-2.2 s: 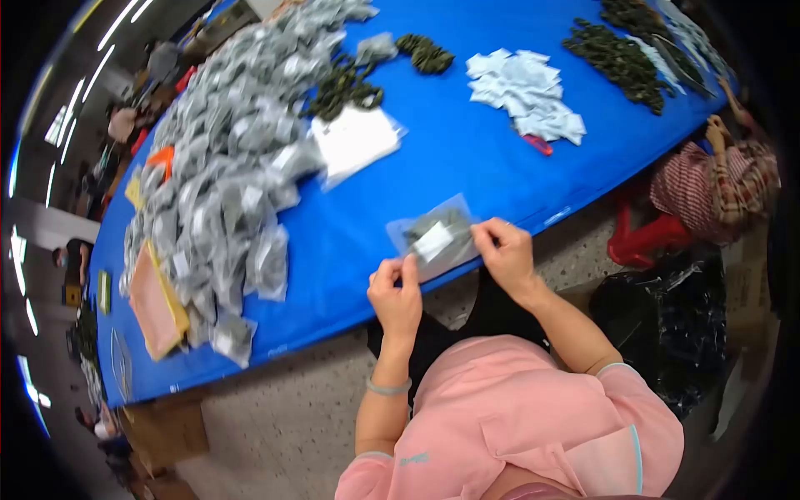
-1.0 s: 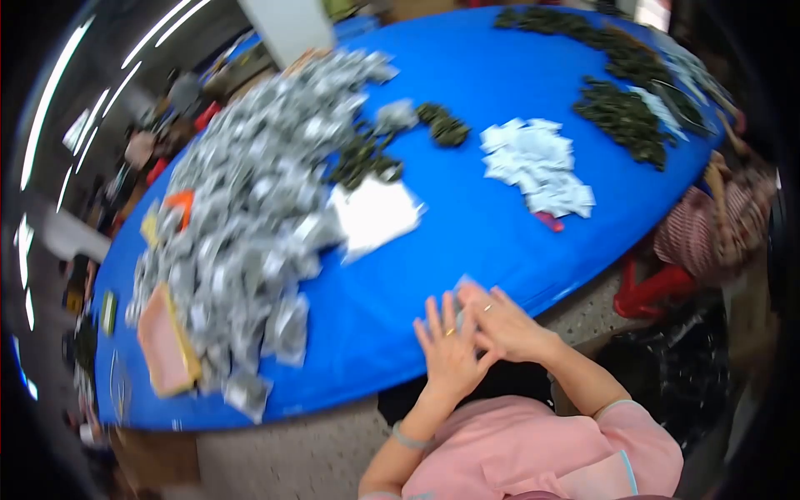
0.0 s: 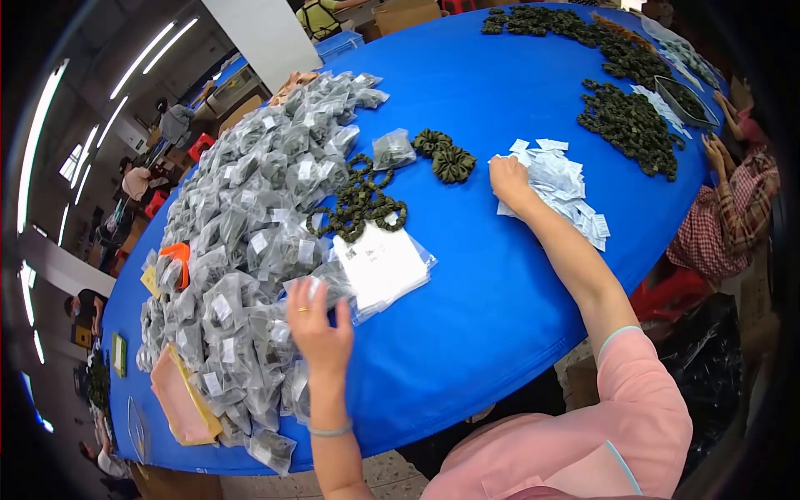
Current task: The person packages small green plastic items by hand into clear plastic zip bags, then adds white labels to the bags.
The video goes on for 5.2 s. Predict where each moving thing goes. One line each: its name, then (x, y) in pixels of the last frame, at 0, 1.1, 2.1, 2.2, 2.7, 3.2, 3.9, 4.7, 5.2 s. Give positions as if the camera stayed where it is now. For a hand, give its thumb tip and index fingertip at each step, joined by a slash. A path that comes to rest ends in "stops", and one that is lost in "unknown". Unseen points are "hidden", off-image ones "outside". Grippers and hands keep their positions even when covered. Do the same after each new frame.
dark green scrunchie bunch: (452, 164) (452, 164) (477, 207) (503, 234) (562, 290) (540, 318) (494, 347) (461, 310) (458, 335)
clear plastic bag: hidden hidden hidden hidden (394, 278) (481, 325) (473, 308) (459, 291) (465, 331)
left hand: (342, 302)/(327, 285) (384, 286)/(379, 274) (378, 290)/(372, 290) (378, 284)/(373, 285) (407, 295)/(403, 297) (494, 358)/(492, 359) (477, 345)/(479, 340) (457, 342)/(451, 349) (465, 372)/(460, 384)
right hand: (495, 172)/(494, 167) (363, 206)/(354, 198) (495, 220)/(485, 207) (521, 250)/(512, 239) (573, 309)/(565, 284) (550, 337)/(543, 305) (507, 354)/(495, 335) (472, 313)/(459, 290) (480, 358)/(461, 336)

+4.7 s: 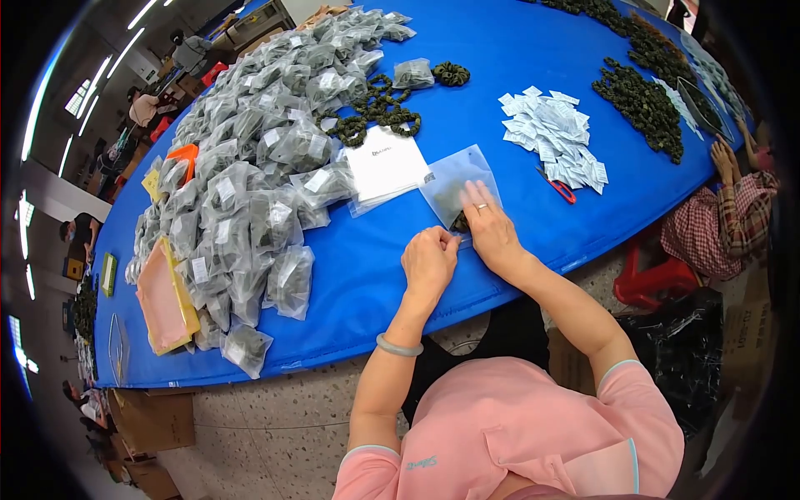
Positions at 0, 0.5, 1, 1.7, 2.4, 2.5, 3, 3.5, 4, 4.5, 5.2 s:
dark green scrunchie bunch: (460, 209) (457, 224) (472, 237) (460, 239) (461, 246) (463, 246) (463, 247) (463, 246) (464, 242) stops
clear plastic bag: (460, 191) (462, 226) (476, 239) (459, 239) (464, 247) (464, 246) (464, 248) (463, 246) (471, 252) stops
left hand: (452, 242)/(446, 249) (457, 271)/(451, 283) (470, 295)/(466, 300) (462, 295)/(459, 307) (469, 290)/(477, 309) (467, 289)/(476, 309) (471, 288)/(477, 310) (470, 287)/(480, 307) (466, 287)/(475, 302) (459, 293)/(473, 306) (459, 292)/(469, 305)
right hand: (470, 216)/(461, 191) (473, 256)/(459, 227) (482, 281)/(469, 249) (484, 273)/(471, 261) (480, 304)/(479, 298) (479, 303)/(477, 298) (482, 305)/(481, 303) (482, 304)/(482, 300) (637, 250)/(635, 252) (506, 307)/(502, 297) (488, 308)/(494, 309)

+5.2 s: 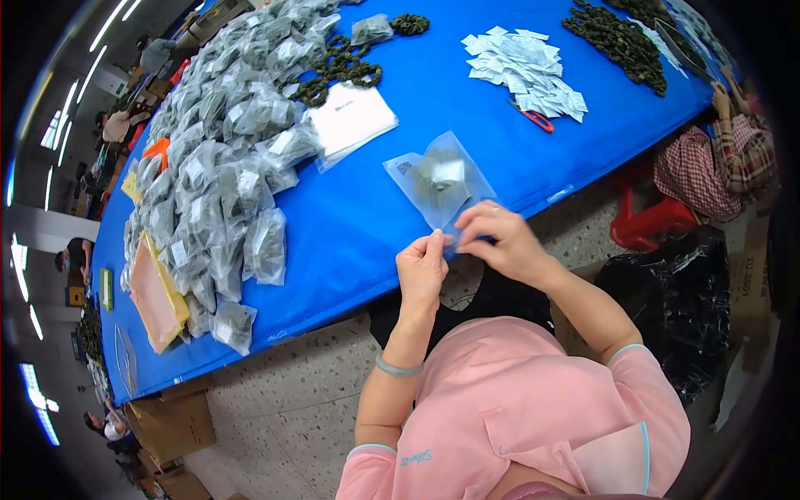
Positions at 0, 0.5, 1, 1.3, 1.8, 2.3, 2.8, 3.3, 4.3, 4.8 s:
dark green scrunchie bunch: (439, 177) (473, 193) (472, 193) (472, 195) (475, 195) (478, 182) (473, 197) hidden hidden hidden
clear plastic bag: (441, 187) (475, 206) (471, 194) (470, 197) (471, 197) (478, 181) (474, 198) hidden hidden hidden
small white packet: (448, 171) (482, 190) (482, 199) (482, 202) (480, 206) (488, 196) hidden hidden hidden hidden
thin dark green scrunchie: hidden hidden hidden hidden hidden hidden (350, 71) (350, 71) (394, 76) (418, 92)
left hand: (435, 231)/(448, 244) (420, 227)/(419, 217) (446, 225)/(449, 224) (433, 217)/(438, 230) (434, 212)/(428, 210) (496, 226)/(479, 181) (479, 214)/(465, 174) (343, 163)/(296, 137) (374, 123)/(342, 114) (377, 133)/(362, 122)
right hand: (467, 244)/(473, 244) (659, 220)/(660, 194) (512, 210)/(511, 215) (507, 199)/(508, 212) (512, 196)/(513, 186) (486, 205)/(488, 166) (501, 183)/(492, 161) (498, 184)/(487, 169) (400, 86)/(400, 82) (474, 56)/(476, 59)

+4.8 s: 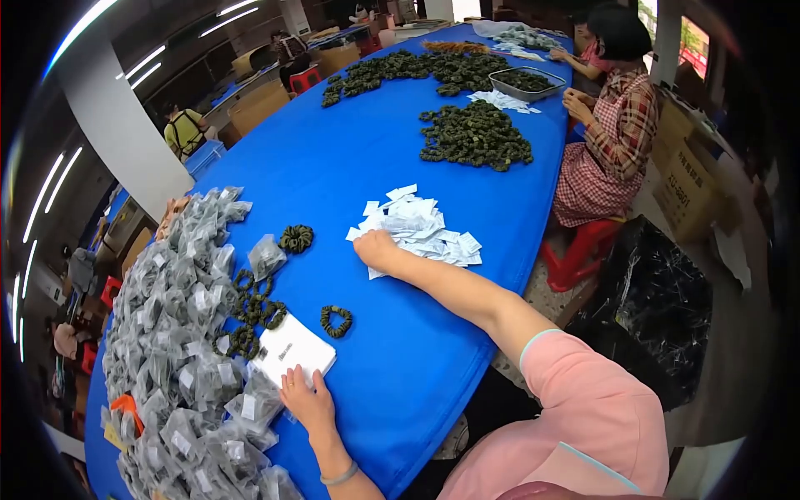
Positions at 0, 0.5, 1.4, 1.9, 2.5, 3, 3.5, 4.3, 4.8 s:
thin dark green scrunchie: (335, 321) (335, 321) (341, 316) (364, 301) (358, 309) (354, 321) (370, 296) hidden hidden
large dark green scrunchie: (296, 239) (296, 239) (296, 239) (297, 238) (365, 321) (356, 325) (369, 297) (411, 395) (397, 383)
small white packet: hidden hidden (343, 318) (368, 302) (363, 302) hidden hidden hidden hidden
clear plastic bag: hidden hidden hidden hidden hidden hidden (330, 365) (362, 377) (346, 377)
left hand: (320, 373)/(303, 366) (318, 375)/(302, 371) (314, 364)/(292, 356) (297, 251)/(295, 245) (363, 344)/(354, 328) (293, 389)/(291, 385) (309, 380)/(308, 381) (376, 398)/(374, 400) (372, 397)/(370, 399)
right hand: (363, 250)/(365, 250) (325, 298)/(320, 292) (345, 320)/(336, 310) (372, 302)/(360, 293) (375, 318)/(360, 300) (369, 335)/(353, 315) (381, 310)/(368, 297) (443, 390)/(410, 394) (418, 382)/(387, 385)

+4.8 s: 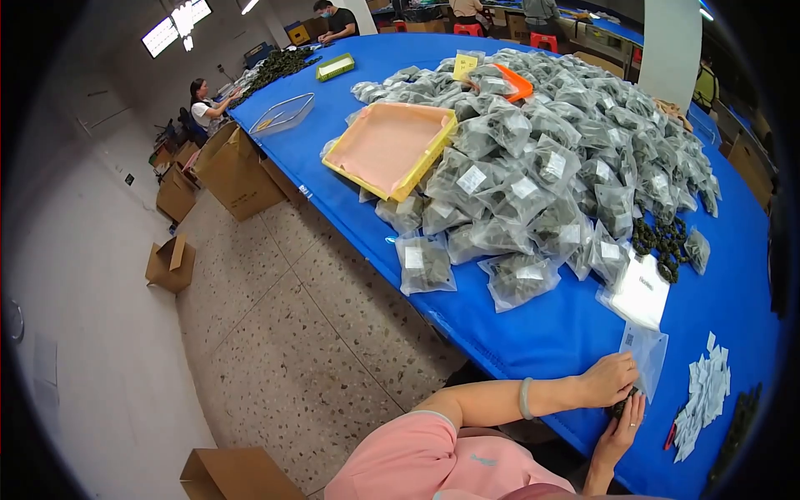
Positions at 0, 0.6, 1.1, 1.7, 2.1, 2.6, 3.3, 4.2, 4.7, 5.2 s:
large dark green scrunchie: (624, 403) hidden hidden hidden hidden hidden hidden (613, 384) (614, 388) (627, 398)
clear plastic bag: (642, 359) (645, 357) (645, 355) (643, 355) (643, 355) (643, 356) (639, 355) (608, 389) (601, 388) (608, 405)
left hand: (627, 385)/(625, 383) (630, 388)/(628, 387) (631, 389)/(629, 388) (633, 391)/(634, 390) (634, 390)/(633, 389) (633, 390)/(633, 389) (633, 392)/(642, 377) (576, 437)/(565, 436) (572, 403)/(558, 406) (576, 417)/(566, 427)
right hand: (620, 421)/(630, 396) (622, 407)/(634, 387) (621, 399)/(635, 383) (625, 386)/(641, 370) (619, 387)/(641, 370) (619, 384)/(642, 368) (619, 386)/(640, 367) (602, 407)/(620, 382) (596, 417)/(617, 406) (610, 432)/(616, 430)

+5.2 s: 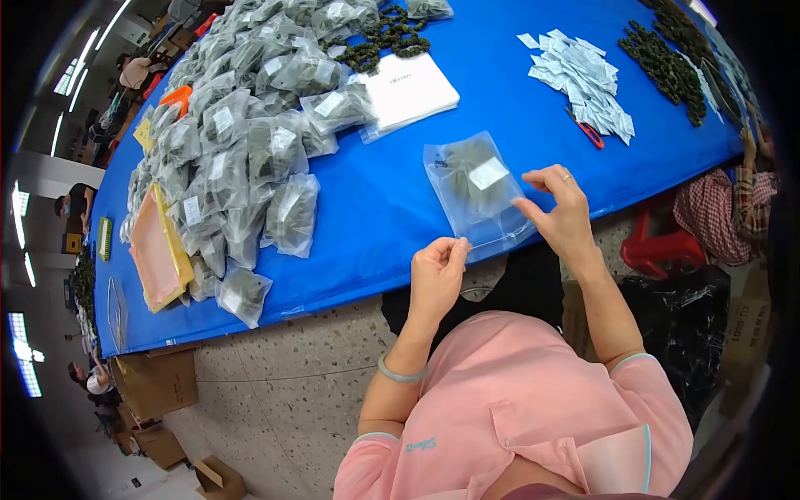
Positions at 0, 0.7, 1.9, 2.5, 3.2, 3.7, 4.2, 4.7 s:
large dark green scrunchie: (474, 174) (474, 177) (501, 197) (522, 199) (147, 114) hidden hidden hidden
small white packet: (488, 174) (490, 179) (515, 212) (530, 215) hidden hidden hidden hidden
clear plastic bag: (478, 194) (479, 191) (499, 201) (522, 201) (147, 114) hidden hidden hidden
left hand: (463, 239)/(469, 255) (468, 236)/(480, 255) (469, 221)/(466, 234) (534, 219)/(516, 173) (253, 86)/(193, 79) (407, 114)/(373, 80) (386, 100)/(348, 90) (529, 108)/(501, 72)
right hand: (516, 206)/(518, 199) (492, 255)/(494, 257) (536, 207)/(537, 216) (548, 211)/(540, 183) (563, 188)/(560, 168) (563, 185)/(561, 168) (561, 184)/(562, 170) (633, 122)/(636, 111)

